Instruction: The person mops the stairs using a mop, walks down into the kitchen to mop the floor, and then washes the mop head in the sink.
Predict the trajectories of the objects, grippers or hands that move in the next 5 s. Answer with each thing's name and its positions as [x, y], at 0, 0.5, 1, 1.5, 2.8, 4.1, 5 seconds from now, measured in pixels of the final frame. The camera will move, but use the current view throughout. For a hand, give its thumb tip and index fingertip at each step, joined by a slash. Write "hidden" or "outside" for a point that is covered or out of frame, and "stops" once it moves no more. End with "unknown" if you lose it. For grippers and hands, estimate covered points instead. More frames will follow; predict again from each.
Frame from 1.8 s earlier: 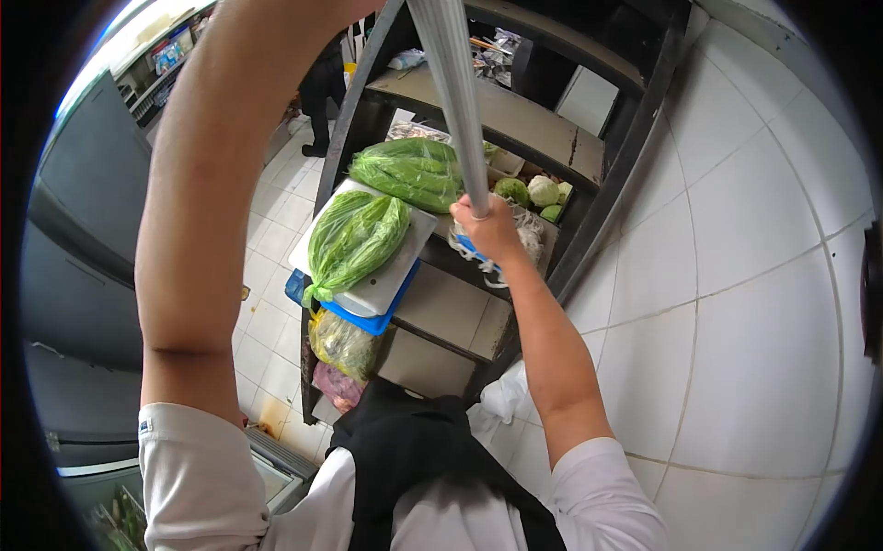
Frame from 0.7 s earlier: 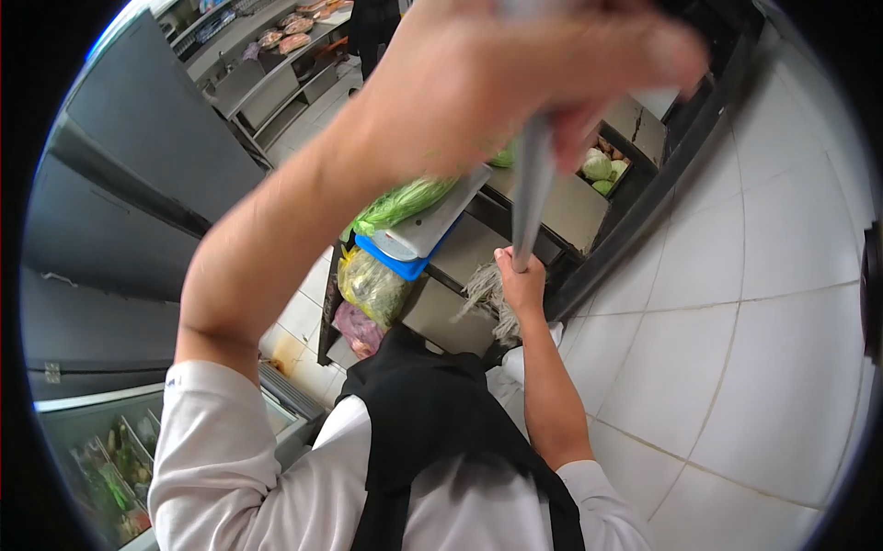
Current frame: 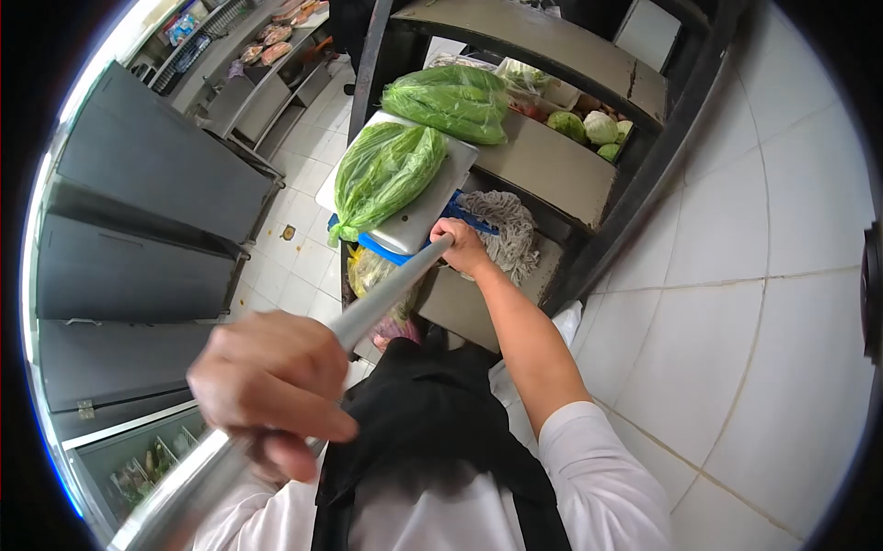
blue-clamp string mop with metal pole: [414, 269] [409, 306] [402, 277] [366, 324] [382, 264] [296, 327] [356, 369]
left hand: [310, 489]/[336, 419] [195, 419]/[257, 391] [221, 459]/[263, 409] [145, 375]/[182, 372] [198, 168]/[205, 196] [186, 340]/[193, 340] [244, 413]/[250, 404]
right hand: [436, 234]/[437, 235] [461, 280]/[465, 281] [434, 246]/[439, 246] [443, 302]/[448, 302] [404, 283]/[411, 279] [344, 310]/[350, 310] [392, 336]/[401, 340]

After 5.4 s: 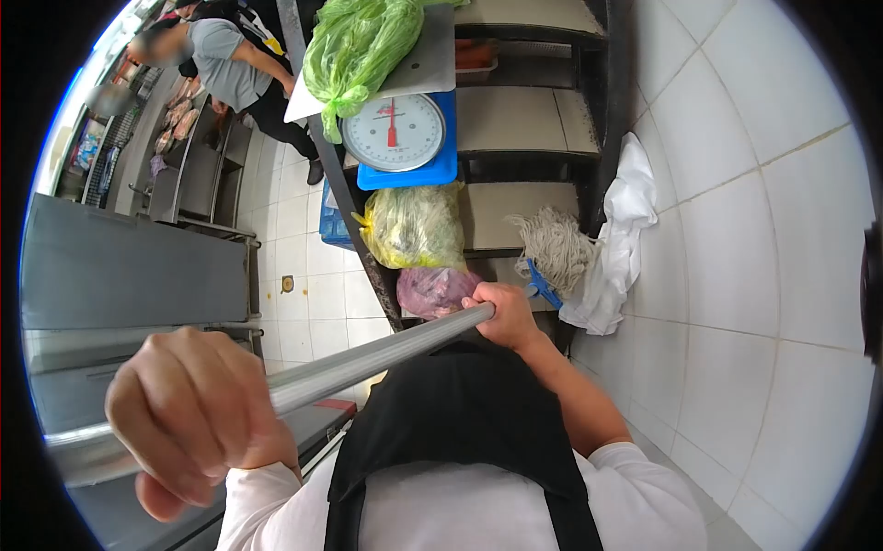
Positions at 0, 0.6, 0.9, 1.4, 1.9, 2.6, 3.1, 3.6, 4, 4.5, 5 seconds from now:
blue-clamp string mop with metal pole: [448, 328] [442, 324] [486, 309] [415, 330] [456, 310] [430, 308] [460, 380] [465, 384] [403, 394] [446, 390] [445, 410]
left hand: [166, 503]/[192, 477] outside/[227, 508] [314, 500]/[341, 448] [212, 489]/[241, 460] [248, 407]/[292, 389] [207, 347]/[224, 350] [206, 480]/[227, 477] [428, 456]/[424, 442] [351, 514]/[346, 494] [358, 489]/[357, 476] [384, 441]/[381, 441]
right hand: [465, 300]/[481, 302] [433, 310]/[441, 310] [474, 295]/[482, 298] [427, 310]/[437, 312] [485, 299]/[487, 297] [456, 301]/[462, 297] [464, 350]/[472, 350] [460, 359]/[467, 359] [394, 376]/[401, 375] [455, 368]/[457, 367] [470, 396]/[473, 393]

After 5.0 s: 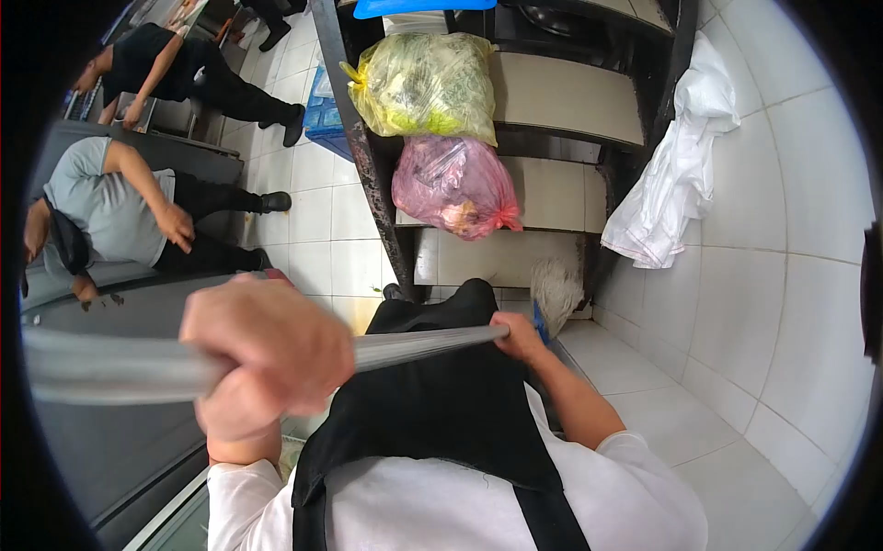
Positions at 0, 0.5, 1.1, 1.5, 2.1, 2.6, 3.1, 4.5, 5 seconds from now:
blue-clamp string mop with metal pole: [462, 337] [442, 332] [625, 220] [627, 253] [593, 276] [629, 281] [632, 252] [464, 294] [326, 316]
right hand: [489, 331]/[494, 326] [476, 315]/[477, 309] [544, 246]/[553, 260] [547, 238]/[551, 251] [515, 252]/[515, 260] [578, 249]/[577, 257] [573, 227]/[576, 234] [503, 279]/[508, 272] [365, 299]/[365, 294]

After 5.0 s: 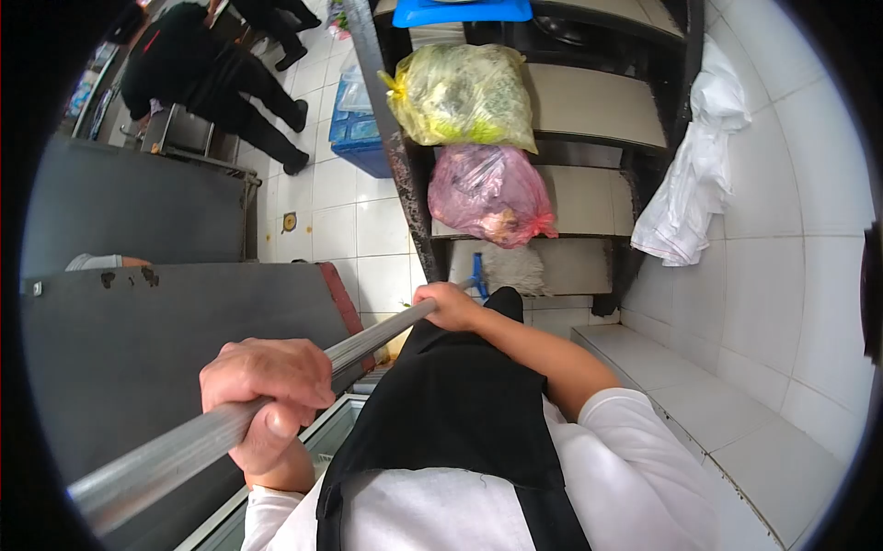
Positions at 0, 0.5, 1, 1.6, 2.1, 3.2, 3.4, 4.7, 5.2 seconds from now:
blue-clamp string mop with metal pole: [400, 322] [345, 329] [234, 315] [125, 219] [124, 174] [237, 10] [252, 1] outside outside
left hand: [287, 416]/[312, 396] [116, 374]/[146, 351] unknown
right hand: [419, 309]/[418, 303] [375, 329]/[377, 317] [281, 327]/[295, 316] [355, 112]/[358, 73] [359, 131]/[364, 115] [228, 50]/[237, 43] [248, 10]/[250, 15] outside outside

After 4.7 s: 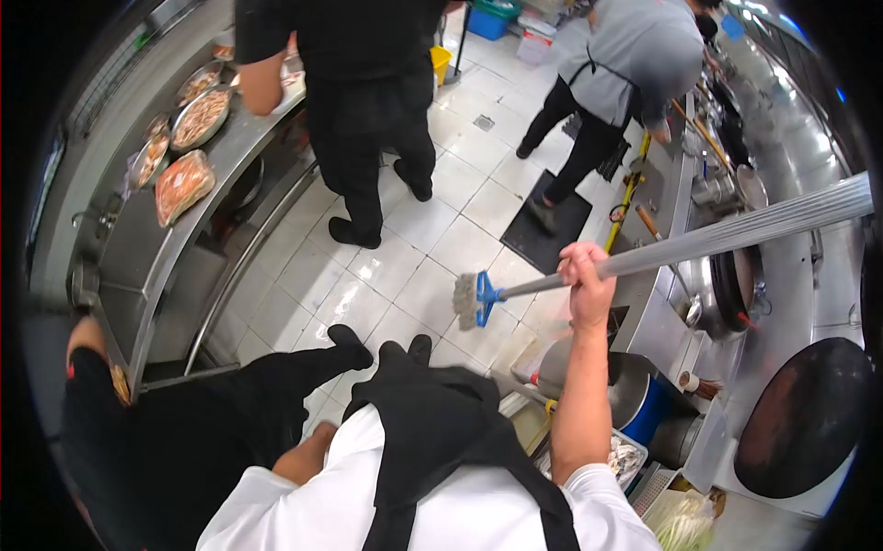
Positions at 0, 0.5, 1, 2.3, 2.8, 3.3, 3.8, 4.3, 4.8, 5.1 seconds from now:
blue-clamp string mop with metal pole: [614, 266] [649, 144] [629, 56] outside outside outside outside outside outside outside
left hand: [342, 433]/[344, 436] [405, 239]/[404, 241] [416, 241]/[415, 248] outside outside outside outside outside outside outside
right hand: [578, 243]/[567, 250] [626, 128]/[620, 132] [613, 48]/[607, 53] outside [501, 21]/[500, 26] [479, 23]/[477, 28] outside outside outside outside

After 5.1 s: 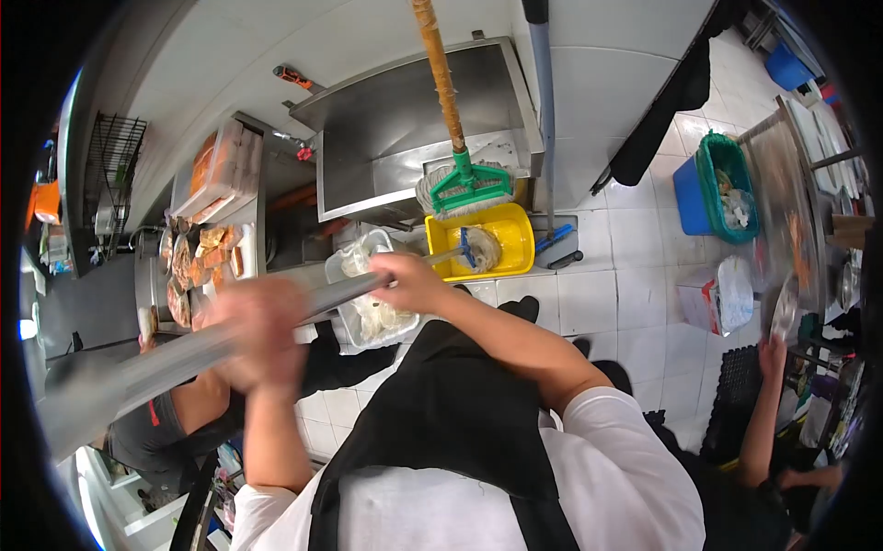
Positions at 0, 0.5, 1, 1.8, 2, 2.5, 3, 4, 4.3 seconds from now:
blue-clamp string mop with metal pole: [359, 287] [356, 289] [351, 274] [372, 121] [288, 215] outside [226, 81] [336, 160] [334, 161]
left hand: [216, 338]/[234, 349] [234, 346]/[250, 344] [286, 273]/[287, 292] [128, 258]/[115, 206] [230, 304]/[219, 278] [338, 334]/[333, 328] [316, 231]/[316, 232] [304, 152]/[313, 151] [307, 156]/[318, 155]
right hand: [369, 299]/[379, 286] [374, 297]/[385, 287] [374, 282]/[383, 268] [307, 132]/[340, 148] unknown

